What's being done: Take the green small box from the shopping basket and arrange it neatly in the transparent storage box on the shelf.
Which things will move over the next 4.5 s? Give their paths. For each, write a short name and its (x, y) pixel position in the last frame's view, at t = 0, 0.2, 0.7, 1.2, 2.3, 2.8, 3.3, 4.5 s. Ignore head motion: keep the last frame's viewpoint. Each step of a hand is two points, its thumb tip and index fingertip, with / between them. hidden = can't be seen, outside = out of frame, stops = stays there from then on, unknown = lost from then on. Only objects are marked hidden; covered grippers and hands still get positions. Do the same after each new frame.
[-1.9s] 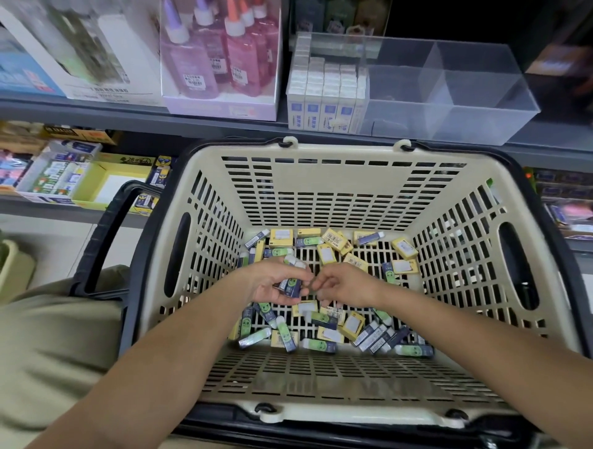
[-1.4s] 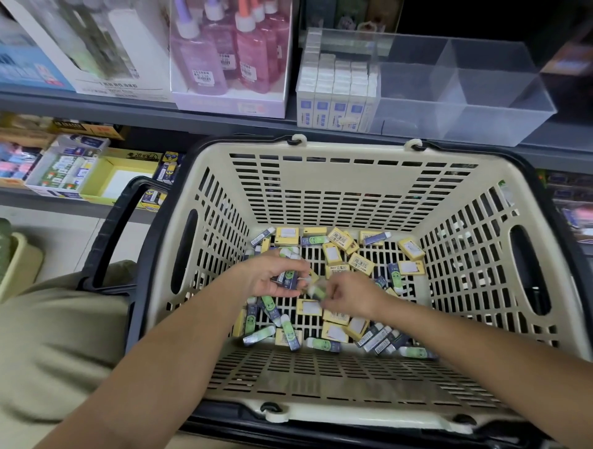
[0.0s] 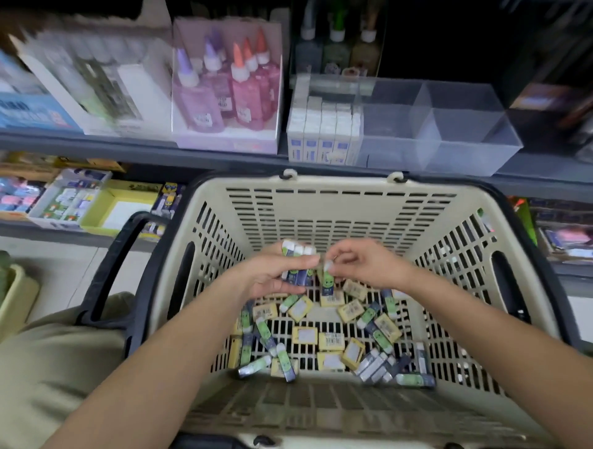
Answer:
green and navy small box: (327, 279) (360, 183) (365, 151) hidden hidden (367, 147) stops
green and navy small box: (309, 268) (316, 225) (323, 187) (361, 172) (357, 161) (392, 109) (365, 135) (367, 136)
green and navy small box: (300, 268) (309, 225) (317, 188) (350, 170) (345, 163) (338, 165) (337, 164) (365, 129)
green and navy small box: (293, 265) (301, 223) (310, 184) (344, 167) (340, 161) (331, 166) (325, 165) (337, 152)
green and navy small box: (286, 259) (289, 220) (293, 185) (331, 166) (326, 163) (319, 164) (313, 167) (319, 158)
left hand: (322, 261)/(315, 250) (321, 226)/(317, 213) (327, 186)/(323, 173) (365, 167)/(362, 156) (358, 157)/(364, 151) (350, 154)/(351, 155) (342, 164)/(343, 158) (343, 147)/(345, 144)
right hand: (327, 270)/(324, 265) (363, 181)/(363, 172) (371, 130)/(364, 141) (358, 137)/(359, 148) (363, 126)/(355, 134) (404, 92)/(401, 86) (367, 120)/(363, 120) (367, 116)/(363, 123)

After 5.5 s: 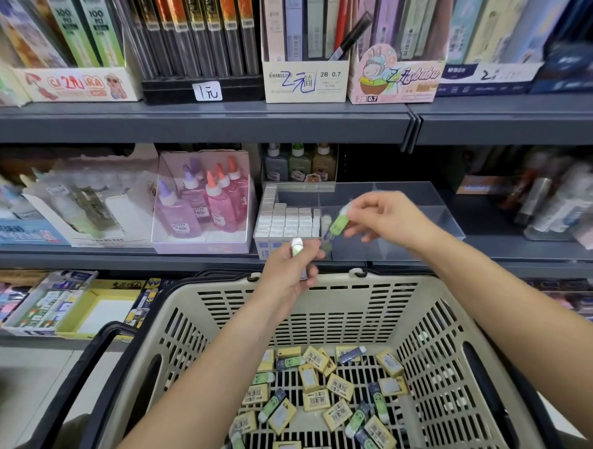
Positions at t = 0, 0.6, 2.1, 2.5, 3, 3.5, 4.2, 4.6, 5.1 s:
green and navy small box: (337, 225) (328, 210) (325, 218) (325, 218) (325, 218) hidden hidden hidden hidden
green and navy small box: (298, 256) (299, 245) (347, 211) (337, 243) stops
left hand: (316, 242)/(319, 245) (302, 238)/(306, 227) (288, 230)/(288, 220) (272, 243)/(258, 225) (261, 292)/(259, 277) (189, 359)/(196, 341) (206, 379)/(210, 348) (210, 384)/(214, 356) (217, 397)/(219, 370)
right hand: (350, 206)/(346, 209) (329, 201)/(327, 201) (348, 210)/(349, 210) (343, 233)/(342, 244) (346, 245)/(336, 233) (252, 390)/(242, 379) (266, 407)/(259, 380) (258, 418)/(254, 396) outside/(256, 441)

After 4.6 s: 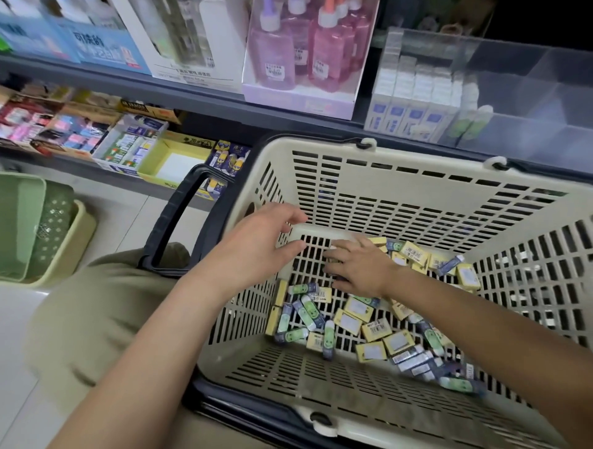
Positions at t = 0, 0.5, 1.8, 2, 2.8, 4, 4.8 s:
left hand: (305, 240)/(308, 217) (311, 253)/(310, 232) (320, 232)/(325, 235) (320, 246)/(321, 248) (325, 245)/(325, 250) (331, 248)/(331, 255) (316, 227)/(326, 249)
right hand: (324, 284)/(319, 266) (335, 318)/(318, 300) (340, 286)/(328, 282) (337, 289)/(323, 277) (327, 262)/(327, 255) (333, 261)/(331, 257) (335, 271)/(337, 253)

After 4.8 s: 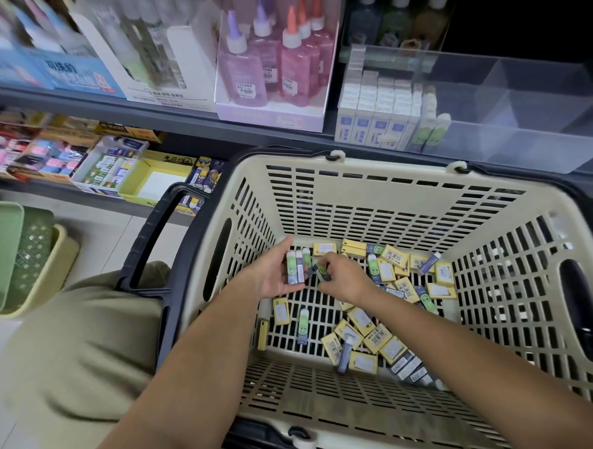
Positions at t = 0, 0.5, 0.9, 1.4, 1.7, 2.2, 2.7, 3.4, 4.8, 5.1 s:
green and navy small box: (303, 327) (303, 327) (303, 327) (303, 327) (303, 327) (318, 302) (440, 152) (440, 119) stops
green and navy small box: hidden hidden (308, 267) (310, 261) (296, 267) (302, 261) (362, 200) (390, 145) (441, 108) (447, 107)
green and navy small box: (321, 270) (306, 263) (295, 271) (299, 267) (289, 269) (294, 262) (373, 198) (399, 142) (395, 141) (410, 124)
green and navy small box: (307, 263) (296, 266) (287, 272) (293, 270) hidden hidden hidden hidden hidden hidden
green and navy small box: (299, 267) (288, 269) hidden hidden hidden hidden hidden (376, 129) (379, 129) (394, 124)
green and navy small box: (291, 267) (281, 267) hidden hidden hidden hidden (350, 184) (369, 124) (372, 123) (387, 123)
left hand: (297, 237)/(309, 258) (302, 252)/(299, 259) (300, 255)/(297, 262) (313, 250)/(308, 256) (307, 256)/(305, 259) (316, 245)/(313, 248) (392, 192)/(385, 190) (423, 129)/(416, 133) (421, 116)/(413, 121) (432, 140)/(428, 122)
right hand: (319, 280)/(320, 261) (314, 259)/(306, 252) (305, 279)/(305, 254) (316, 276)/(314, 253) (301, 324)/(298, 298) (319, 295)/(321, 282) (439, 145)/(444, 138) (450, 106)/(432, 116) (440, 97)/(434, 101) (454, 75)/(442, 85)

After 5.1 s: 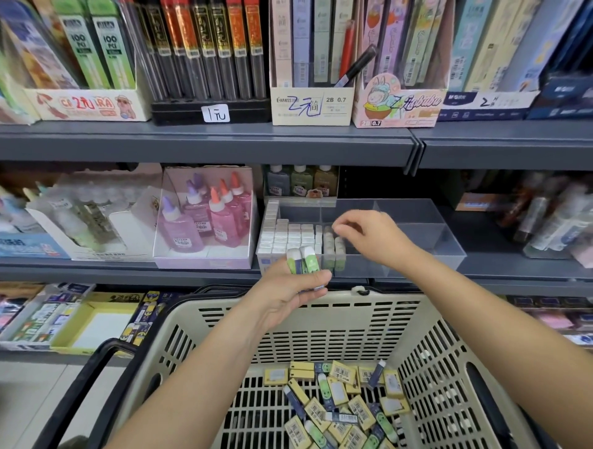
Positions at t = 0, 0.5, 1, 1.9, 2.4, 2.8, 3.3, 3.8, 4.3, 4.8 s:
green and navy small box: (311, 263) (346, 232) (338, 236) stops
green and navy small box: hidden (308, 269) (300, 259) (355, 217) (338, 233) stops
green and navy small box: (297, 266) (300, 270) (293, 265) (303, 260) (304, 261) (315, 256) (356, 243) (350, 261) stops
green and navy small box: (292, 266) (292, 264) (286, 264) (290, 263) (291, 263) (302, 262) (304, 262) (329, 263) (357, 232) (350, 248)
left hand: (328, 276)/(323, 261) (318, 266)/(321, 261) (306, 259)/(306, 253) (306, 255)/(310, 255) (308, 258)/(312, 256) (320, 262)/(323, 254) (306, 258)/(310, 255) (328, 265)/(330, 253) (301, 259)/(306, 253) (305, 284)/(313, 282)
right hand: (335, 224)/(332, 228) (346, 223)/(353, 219) (340, 230)/(336, 234) (356, 213)/(358, 210) (341, 224)/(339, 226) (328, 229)/(329, 239) (357, 236)/(357, 238) (347, 239)/(341, 243) (356, 228)/(358, 230) (362, 239)/(349, 241)

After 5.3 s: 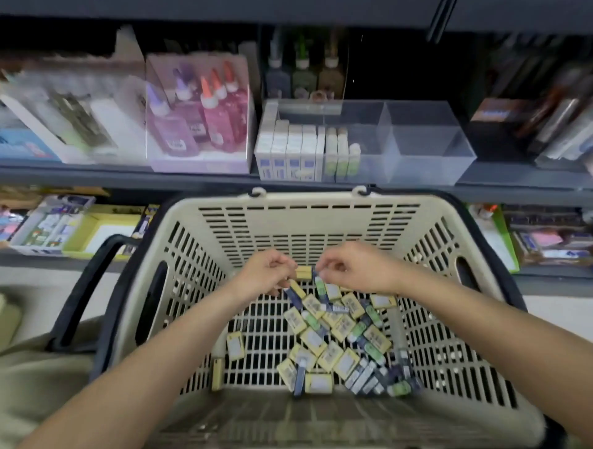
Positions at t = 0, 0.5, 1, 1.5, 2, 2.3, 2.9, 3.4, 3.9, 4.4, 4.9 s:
bunch of green and navy small boxes: hidden hidden (282, 345) (284, 311) (259, 294) (259, 296) (270, 291) (266, 293) (270, 298) (279, 300) (275, 299)
green and navy small box: hidden (291, 294) (291, 294) (291, 294) (292, 294) (289, 293) (279, 288) (271, 293) (276, 298) (285, 302) (276, 299)
green and navy small box: hidden hidden hidden hidden hidden hidden (309, 321) (306, 315) (310, 304) (318, 284) (283, 295)
left hand: (294, 265)/(298, 268) (285, 314)/(286, 315) (303, 339)/(303, 335) (299, 318)/(303, 308) (274, 288)/(271, 282) (274, 292)/(273, 282) (284, 276)/(287, 277) (281, 282)/(281, 281) (292, 293)/(287, 289) (298, 297)/(295, 291) (285, 288)/(290, 289)
right hand: (318, 276)/(314, 275) (302, 354)/(295, 349) (295, 327)/(293, 324) (314, 302)/(317, 299) (298, 291)/(293, 293) (295, 293)/(305, 303) (281, 289)/(285, 302) (305, 311)/(307, 310) (311, 289)/(311, 292) (325, 272)/(323, 279) (328, 299)/(318, 274)

